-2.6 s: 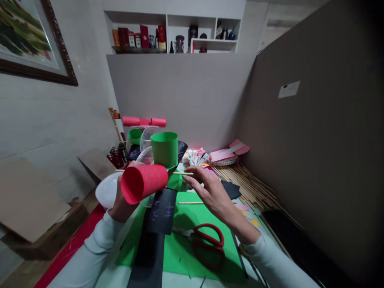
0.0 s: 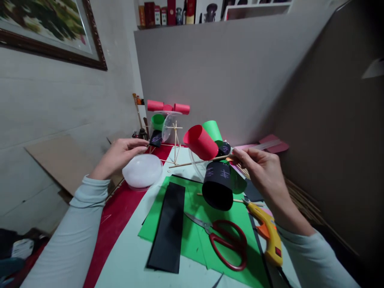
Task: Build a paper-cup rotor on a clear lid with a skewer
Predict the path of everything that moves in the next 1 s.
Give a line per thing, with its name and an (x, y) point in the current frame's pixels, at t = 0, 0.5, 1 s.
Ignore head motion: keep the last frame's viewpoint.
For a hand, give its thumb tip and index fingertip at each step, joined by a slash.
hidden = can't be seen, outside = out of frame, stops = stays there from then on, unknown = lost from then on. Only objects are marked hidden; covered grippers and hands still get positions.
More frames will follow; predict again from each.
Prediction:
left hand: (148, 147)/(149, 145) (142, 168)/(144, 164) (137, 163)/(133, 159)

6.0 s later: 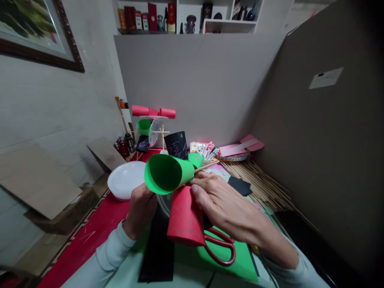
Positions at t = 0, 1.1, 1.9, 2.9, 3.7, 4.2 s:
paper-cup rotor on a clear lid and skewer: (179, 182) hidden (171, 163) (182, 152) (181, 151) (182, 154)
right hand: (193, 186)/(198, 208) (196, 177)/(191, 169) (206, 165)/(202, 169) (212, 157)/(208, 161) (212, 155)/(210, 165) (210, 157)/(208, 166)

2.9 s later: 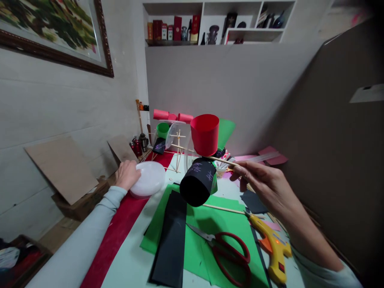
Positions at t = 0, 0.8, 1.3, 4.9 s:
paper-cup rotor on a clear lid and skewer: (203, 158) (202, 158) (202, 161) (186, 175)
right hand: (234, 168)/(228, 170) (234, 166)/(230, 176) (231, 167)/(227, 176) (129, 191)/(133, 186)

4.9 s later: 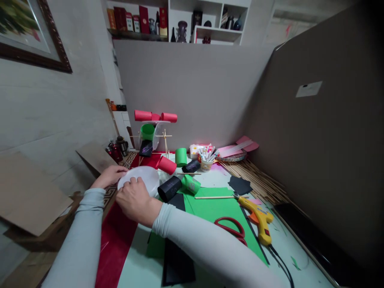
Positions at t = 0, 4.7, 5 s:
clear round plastic lid: (139, 181) (123, 171) (124, 164)
left hand: (130, 172)/(128, 173) (126, 180)/(125, 179) (124, 179)/(127, 172)
right hand: (121, 203)/(124, 196) (114, 187)/(117, 179) (117, 184)/(120, 176)

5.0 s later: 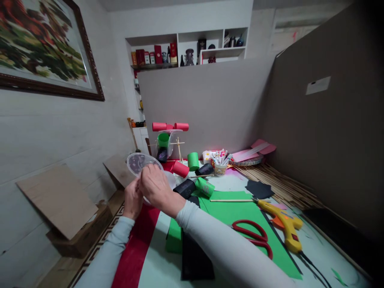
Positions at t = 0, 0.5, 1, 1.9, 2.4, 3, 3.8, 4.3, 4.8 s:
clear round plastic lid: (145, 166) (140, 160) (138, 157) (169, 169) (191, 197) (204, 207) (200, 206) (178, 186) (170, 174)
left hand: (146, 178)/(147, 174) (142, 175)/(140, 162) (140, 176)/(141, 161) (165, 201)/(177, 186) (179, 192)/(176, 183) (196, 205)/(198, 199) (196, 208)/(197, 208) (176, 183)/(178, 181) (169, 176)/(171, 170)
right hand: (140, 182)/(142, 176) (136, 176)/(140, 173) (135, 175)/(136, 174) (179, 202)/(183, 199) (223, 203)/(218, 199) (216, 207)/(218, 208) (218, 210)/(209, 216) (277, 197)/(274, 201) (253, 204)/(253, 205)

